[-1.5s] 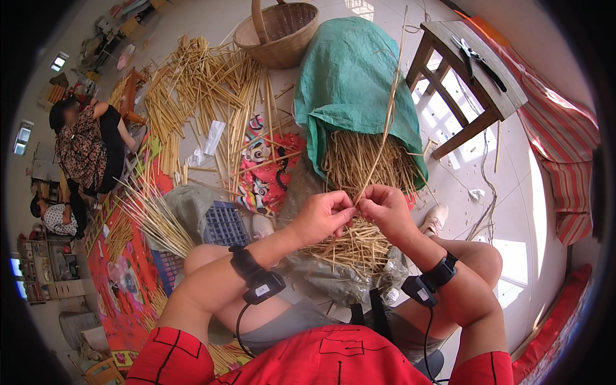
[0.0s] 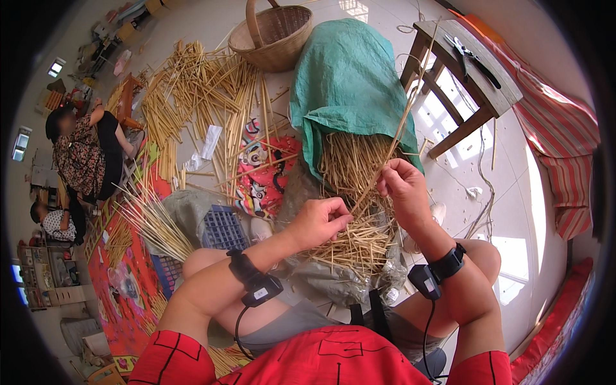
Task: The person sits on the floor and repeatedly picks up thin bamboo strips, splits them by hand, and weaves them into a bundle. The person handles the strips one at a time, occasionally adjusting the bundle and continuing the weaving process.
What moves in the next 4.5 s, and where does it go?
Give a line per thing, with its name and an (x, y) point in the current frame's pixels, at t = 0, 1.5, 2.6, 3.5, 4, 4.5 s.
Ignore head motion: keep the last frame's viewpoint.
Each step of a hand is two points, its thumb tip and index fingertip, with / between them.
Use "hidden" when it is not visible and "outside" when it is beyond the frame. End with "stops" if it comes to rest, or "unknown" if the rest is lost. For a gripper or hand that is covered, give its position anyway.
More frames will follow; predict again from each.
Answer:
thin straw stalk: (398, 138) (388, 132) (392, 134) (385, 138) (387, 136) (377, 135)
right hand: (384, 166)/(380, 174) (367, 185)/(363, 191) (354, 204)/(352, 205) stops

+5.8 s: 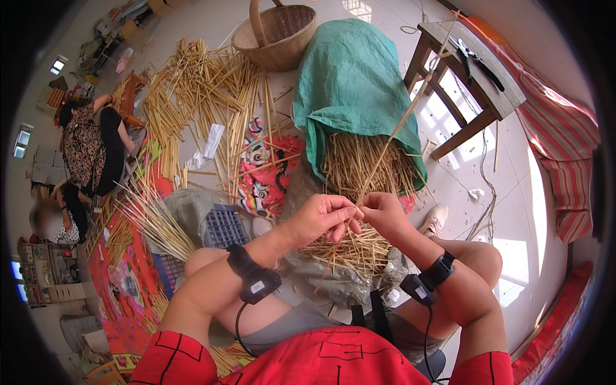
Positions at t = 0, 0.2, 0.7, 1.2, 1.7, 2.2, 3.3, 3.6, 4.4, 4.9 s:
thin straw stalk: (391, 140) (382, 137) (395, 143) (383, 135) (406, 148) (397, 142) (398, 147) (361, 130) (390, 139) (397, 141)
left hand: (351, 208)/(358, 217) (348, 206)/(354, 213) (355, 205)/(356, 203) (350, 201)/(351, 204) (350, 204)/(345, 205) (351, 205)/(348, 207) (349, 200)/(345, 203) (341, 188)/(344, 189) (351, 201)/(353, 202) (352, 202)/(353, 202)
right hand: (363, 220)/(362, 220) (370, 219)/(368, 215) (370, 182)/(371, 185) (359, 194)/(356, 195) (361, 195)/(358, 196) (369, 186)/(369, 187) (354, 212)/(360, 212) (362, 239)/(365, 237) (364, 192)/(362, 194) (366, 189)/(365, 191)

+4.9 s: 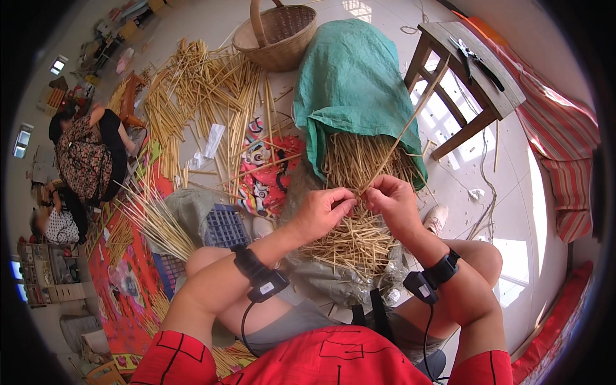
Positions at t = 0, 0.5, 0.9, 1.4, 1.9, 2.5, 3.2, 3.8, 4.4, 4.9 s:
thin straw stalk: (398, 141) (399, 140) (400, 140) (406, 141) (390, 137) (378, 133) (375, 154) (380, 142) (390, 148) (396, 156)
left hand: (353, 202)/(353, 202) (352, 202)/(352, 201) (353, 201)/(357, 203) (356, 205)/(355, 207) (355, 206)/(358, 211) (349, 204)/(354, 210) (356, 206)/(357, 205) (363, 194)/(362, 193) (363, 192)/(357, 195) (364, 195)/(364, 197)
right hand: (367, 188)/(366, 191) (368, 189)/(364, 193) (367, 189)/(363, 194) (365, 197)/(363, 199) (364, 199)/(362, 197) (365, 212)/(363, 205) (364, 185)/(359, 183) (369, 177)/(368, 180) (371, 186)/(370, 187) (372, 183)/(370, 186)

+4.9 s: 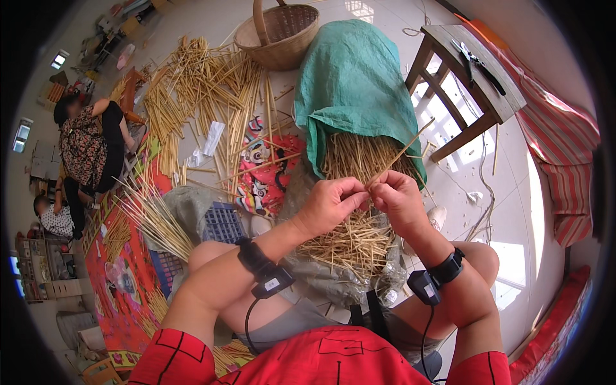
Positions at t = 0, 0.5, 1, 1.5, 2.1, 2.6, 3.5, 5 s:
thin straw stalk: (398, 157) (396, 149) (384, 179) (349, 139) (397, 157) (130, 99) (161, 234) hidden
left hand: (365, 195)/(365, 197) (362, 192)/(365, 198) (365, 198)/(370, 208) (339, 168)/(347, 170) (357, 214)/(356, 215) (146, 137)/(156, 133) (170, 256)/(173, 254) (307, 200)/(305, 188)
right hand: (373, 183)/(371, 187) (372, 186)/(371, 187) (390, 170)/(388, 171) (340, 242)/(337, 236) (393, 154)/(384, 169) (381, 168)/(371, 179) (358, 192)/(360, 198) (367, 195)/(369, 195)

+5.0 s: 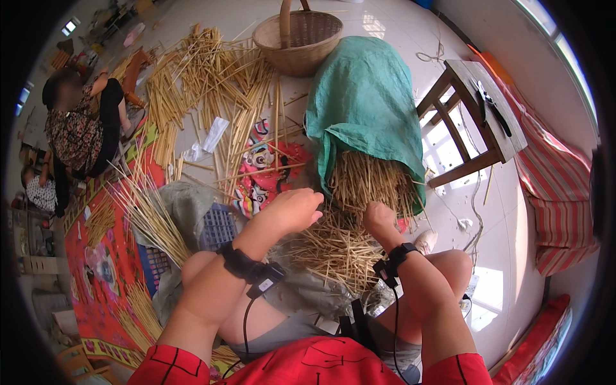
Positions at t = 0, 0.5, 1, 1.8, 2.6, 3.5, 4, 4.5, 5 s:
long straw stalk with curled leaf: hidden hidden (359, 230) (386, 261) (363, 132) (300, 136) (337, 129) (344, 134) (358, 135)
left hand: (318, 215)/(317, 203) (316, 215)/(315, 203) (332, 217)/(329, 206) (387, 250)/(388, 261) (394, 238)/(396, 220) (296, 122)/(298, 139) (361, 181)/(358, 191) (357, 176)/(355, 191) (366, 186)/(357, 193)
right hand: (369, 214)/(370, 214) (365, 213)/(370, 213) (367, 269)/(370, 270) (385, 233)/(378, 226) (502, 180)/(493, 176) (378, 226)/(386, 222) (364, 238)/(371, 239) (364, 243)/(363, 244) (361, 248)/(363, 252)

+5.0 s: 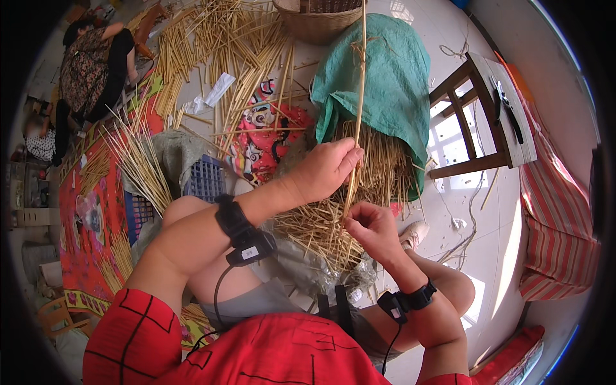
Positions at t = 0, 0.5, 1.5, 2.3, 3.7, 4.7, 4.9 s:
long straw stalk with curled leaf: (361, 98) (362, 96) (361, 104) (362, 108) (405, 138) stops
left hand: (361, 152)/(351, 159) (360, 151)/(358, 162) (363, 147)/(374, 157) (360, 146)/(373, 148) (361, 202)/(354, 203) stops
right hand: (346, 220)/(347, 224) (346, 221)/(346, 223) (349, 222)/(343, 223) (350, 223)/(345, 225) (367, 193)/(364, 195) (366, 198)/(365, 199) (365, 200)/(366, 202)

